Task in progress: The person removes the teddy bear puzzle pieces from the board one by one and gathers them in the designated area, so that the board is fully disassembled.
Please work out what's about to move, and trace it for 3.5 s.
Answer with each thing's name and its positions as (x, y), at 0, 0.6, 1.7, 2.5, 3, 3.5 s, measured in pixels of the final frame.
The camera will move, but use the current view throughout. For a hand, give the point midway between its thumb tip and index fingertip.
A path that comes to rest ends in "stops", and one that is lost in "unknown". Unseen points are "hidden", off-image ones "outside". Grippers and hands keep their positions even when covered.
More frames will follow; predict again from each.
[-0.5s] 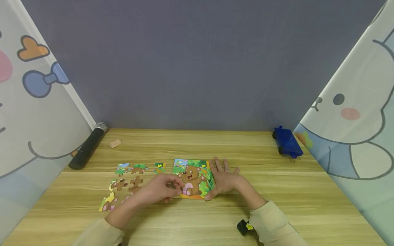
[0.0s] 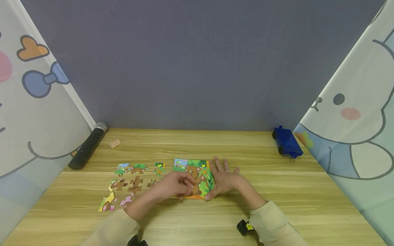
green leafy jigsaw piece with brown bear paw: (203, 189) (203, 189) (203, 188) (187, 187) (177, 190) (167, 194)
left hand: (193, 192) (202, 190) (202, 185) (184, 181) (175, 184) (163, 188)

